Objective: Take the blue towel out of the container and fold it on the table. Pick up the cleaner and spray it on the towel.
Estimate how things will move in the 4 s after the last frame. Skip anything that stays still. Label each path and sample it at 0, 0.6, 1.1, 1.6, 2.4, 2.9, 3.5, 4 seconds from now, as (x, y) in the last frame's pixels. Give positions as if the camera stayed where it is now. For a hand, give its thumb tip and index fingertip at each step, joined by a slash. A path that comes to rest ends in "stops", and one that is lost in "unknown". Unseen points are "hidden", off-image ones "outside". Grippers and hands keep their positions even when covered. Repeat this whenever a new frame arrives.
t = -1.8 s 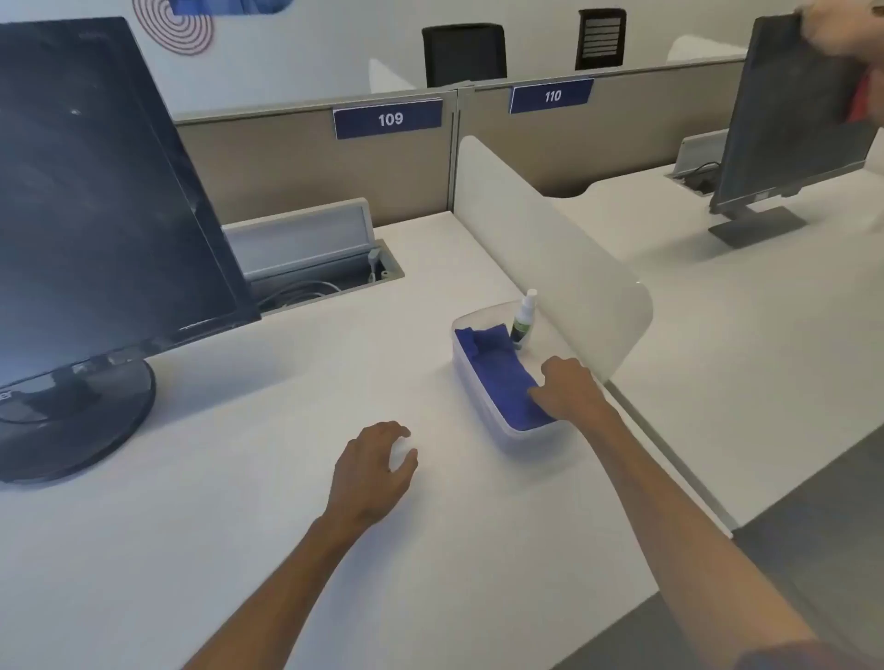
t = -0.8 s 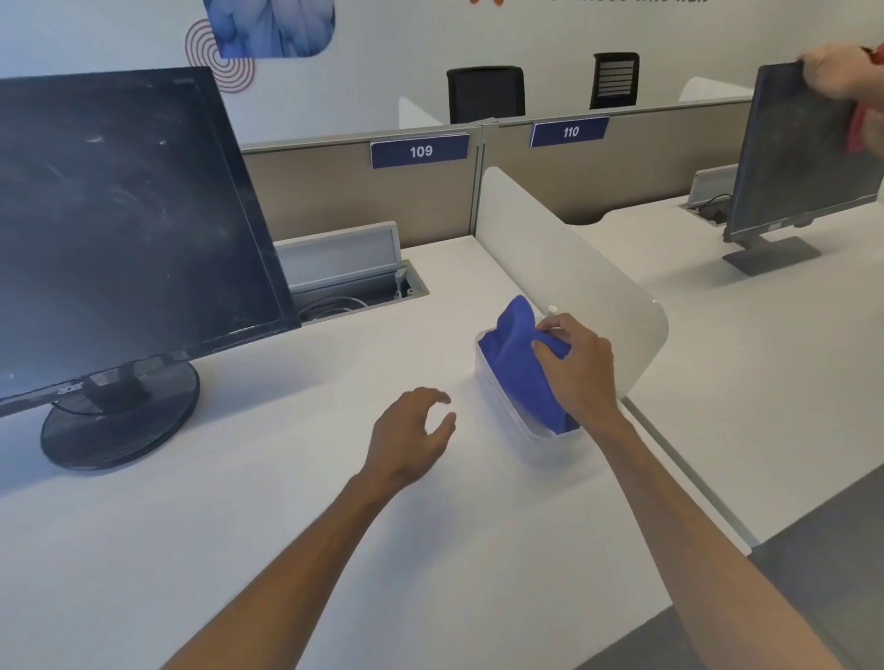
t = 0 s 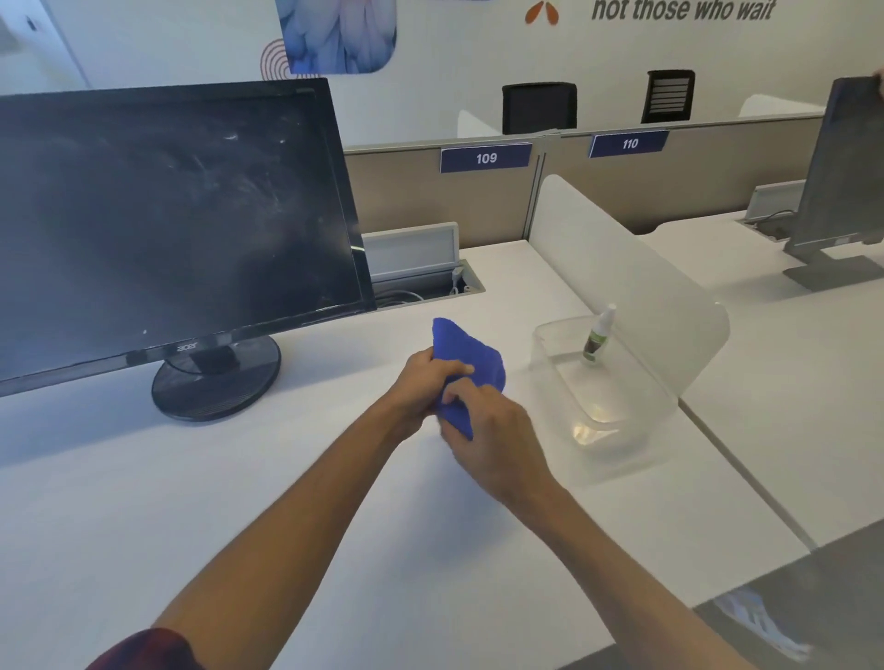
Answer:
blue microfiber towel: (467, 367) (398, 439) (378, 454) (391, 465) (403, 474) stops
small white spray bottle: (599, 333) (599, 333) (599, 333) (599, 333) (599, 333) (599, 333) (598, 334) (588, 308)
left hand: (473, 368)/(472, 366) (392, 398)/(409, 383) (337, 430)/(345, 412) (338, 454)/(343, 436) (351, 461)/(323, 442) (319, 467)/(315, 442) stops
right hand: (438, 424)/(447, 403) (446, 388)/(432, 397) (421, 421)/(417, 404) (416, 432)/(443, 399) (448, 422)/(464, 405) (580, 338)/(588, 329) (606, 310)/(611, 316) (602, 284)/(602, 283)

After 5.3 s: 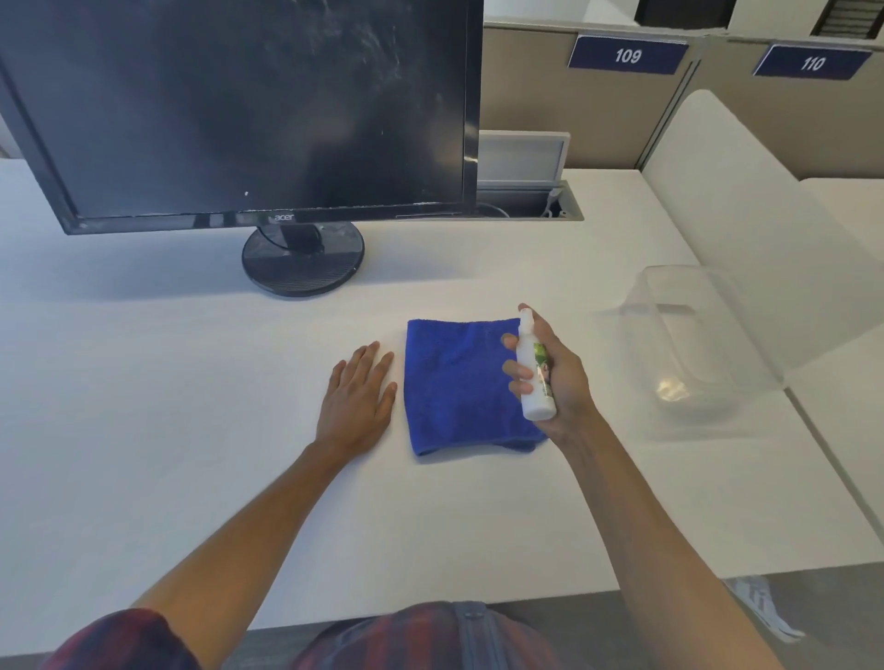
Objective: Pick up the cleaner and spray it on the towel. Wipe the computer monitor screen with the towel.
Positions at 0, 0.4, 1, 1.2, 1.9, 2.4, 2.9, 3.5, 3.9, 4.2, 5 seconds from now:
small white spray bottle: (533, 366) (536, 355) (531, 358) (532, 346) (524, 333) (545, 363) (561, 347) (585, 324) (585, 303) (583, 294) (575, 294)
right hand: (528, 324)/(519, 310) (527, 344)/(517, 321) (526, 350)/(520, 329) (527, 340)/(519, 316) (520, 331)/(512, 306) (542, 359)/(536, 334) (558, 344)/(556, 320) (574, 322)/(586, 295) (576, 287)/(598, 281) (568, 286)/(595, 276) (528, 348)/(546, 347)

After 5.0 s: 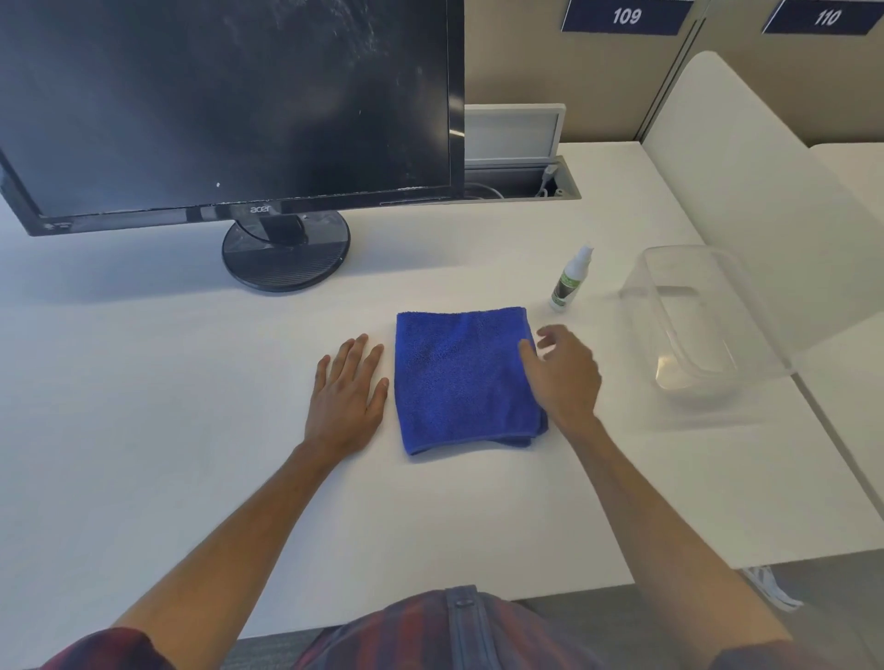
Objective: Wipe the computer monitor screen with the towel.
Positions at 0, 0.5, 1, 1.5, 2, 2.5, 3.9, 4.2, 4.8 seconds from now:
blue microfiber towel: (467, 380) (461, 378) (448, 362) (377, 293) (331, 253) (209, 21) (42, 46) (49, 45) (5, 46)
left hand: (380, 380)/(375, 346) (378, 377)/(373, 344) (362, 380)/(362, 349) (305, 351)/(310, 337) (270, 340)/(277, 329) (61, 203)/(62, 195) outside outside outside
right hand: (522, 340)/(541, 336) (484, 359)/(510, 365) (457, 328)/(470, 324) (392, 262)/(384, 276) (349, 221)/(340, 226) (204, 19)/(215, 10) (8, 95)/outside (19, 77)/outside outside

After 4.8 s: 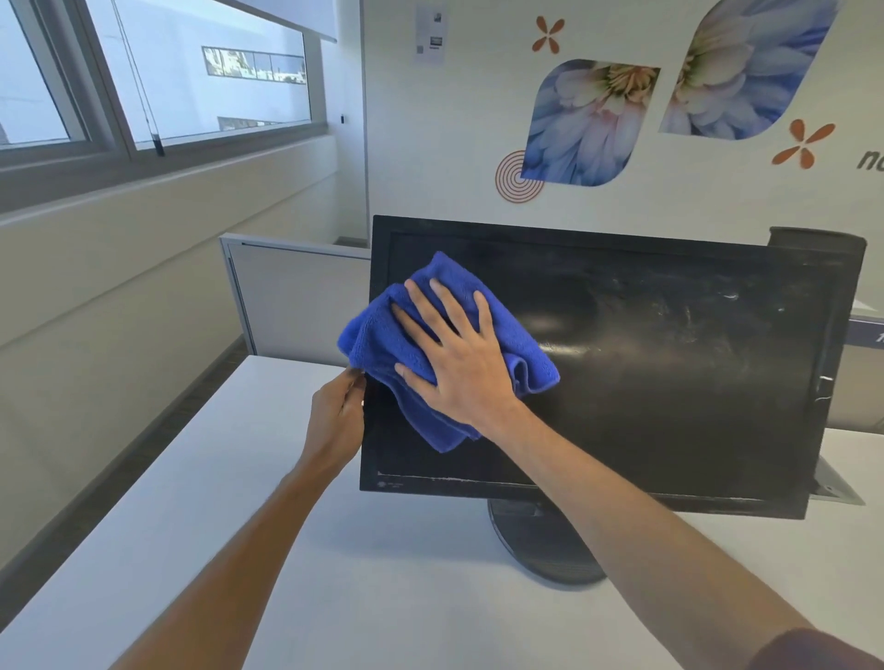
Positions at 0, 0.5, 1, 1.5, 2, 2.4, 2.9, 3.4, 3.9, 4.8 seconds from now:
blue microfiber towel: (447, 349) (495, 391) (453, 305) (447, 418) (449, 452) (448, 294) (570, 306) (728, 339) (584, 413) (658, 323)
left hand: (355, 380)/(378, 377) (360, 378)/(364, 354) (359, 378)/(364, 354) (356, 385)/(367, 367) (359, 391)/(362, 364) (355, 394)/(361, 366) (368, 390)/(364, 342) (404, 395)/(400, 339) (445, 390)/(427, 332) (452, 393)/(432, 336)
right hand: (406, 361)/(404, 307) (474, 379)/(454, 341) (397, 325)/(406, 267) (411, 429)/(398, 380) (418, 460)/(396, 418) (430, 302)/(411, 250) (547, 306)/(542, 262) (693, 314)/(720, 278) (558, 428)/(529, 387) (615, 304)/(639, 264)

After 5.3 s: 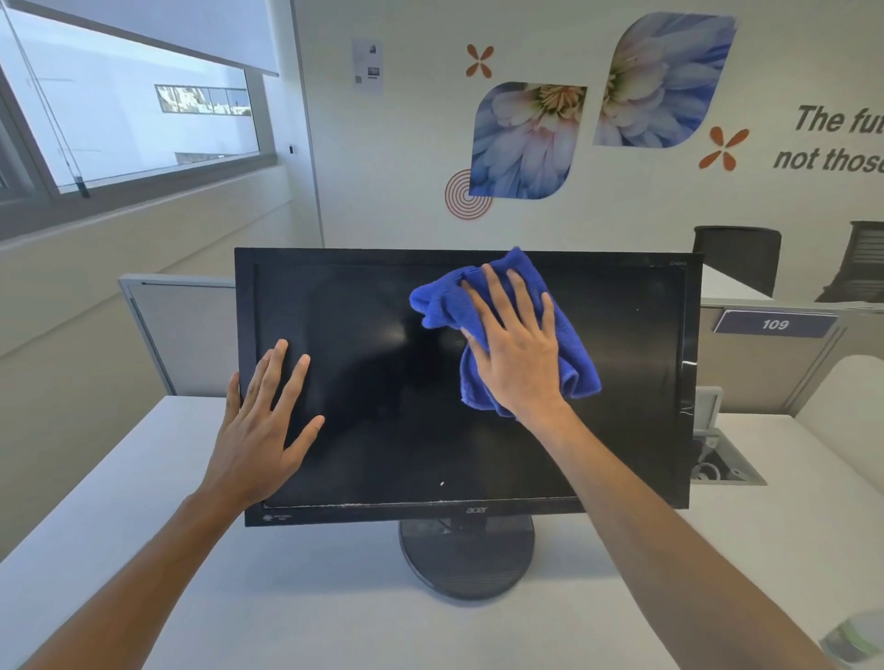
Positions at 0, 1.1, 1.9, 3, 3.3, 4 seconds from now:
blue microfiber towel: (507, 330) (598, 304) (313, 291) (323, 487) (327, 488) (314, 305)
left hand: (321, 417)/(305, 360) (321, 416)/(304, 358) (257, 429)/(240, 372) (224, 449)/(238, 389) (219, 441)/(243, 387) (264, 436)/(254, 378)
right hand: (480, 327)/(480, 283) (557, 290)/(577, 247) (280, 310)/(253, 264) (281, 517)/(253, 483) (299, 503)/(268, 473) (292, 305)/(271, 257)

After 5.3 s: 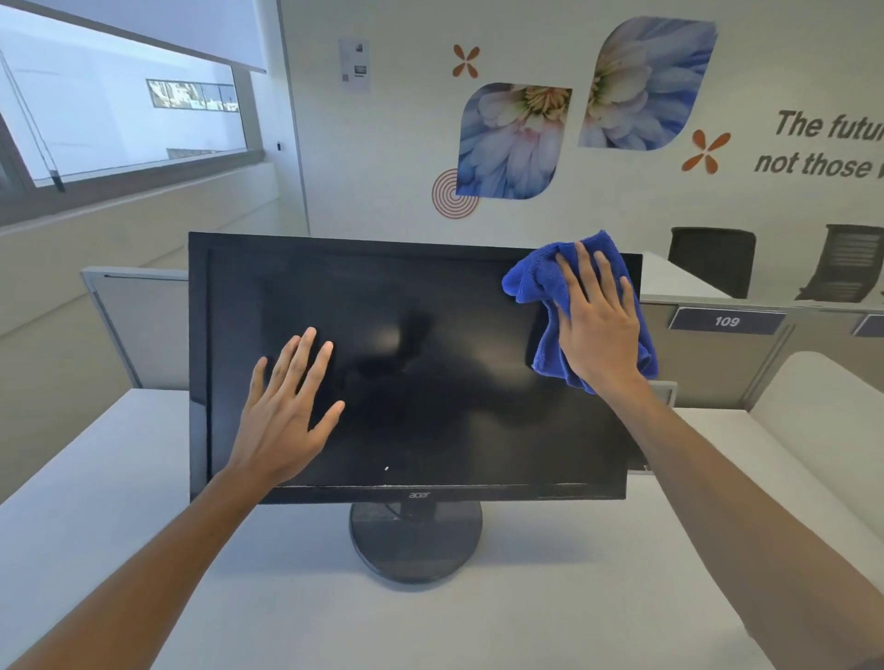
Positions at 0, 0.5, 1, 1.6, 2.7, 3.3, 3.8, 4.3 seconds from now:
blue microfiber towel: (583, 309) (620, 344) (613, 431) (606, 464) (439, 375) (385, 320) (380, 391) (308, 386)
left hand: (341, 401)/(325, 346) (348, 401)/(332, 343) (347, 405)/(331, 347) (326, 406)/(312, 348) (231, 408)/(220, 348) (197, 425)/(211, 345) (198, 423)/(207, 343) (196, 422)/(188, 343)
right hand: (572, 301)/(576, 257) (604, 340)/(610, 298) (600, 435)/(605, 396) (588, 446)/(593, 408) (396, 384)/(399, 337) (354, 331)/(338, 291) (361, 393)/(329, 364) (283, 404)/(252, 375)

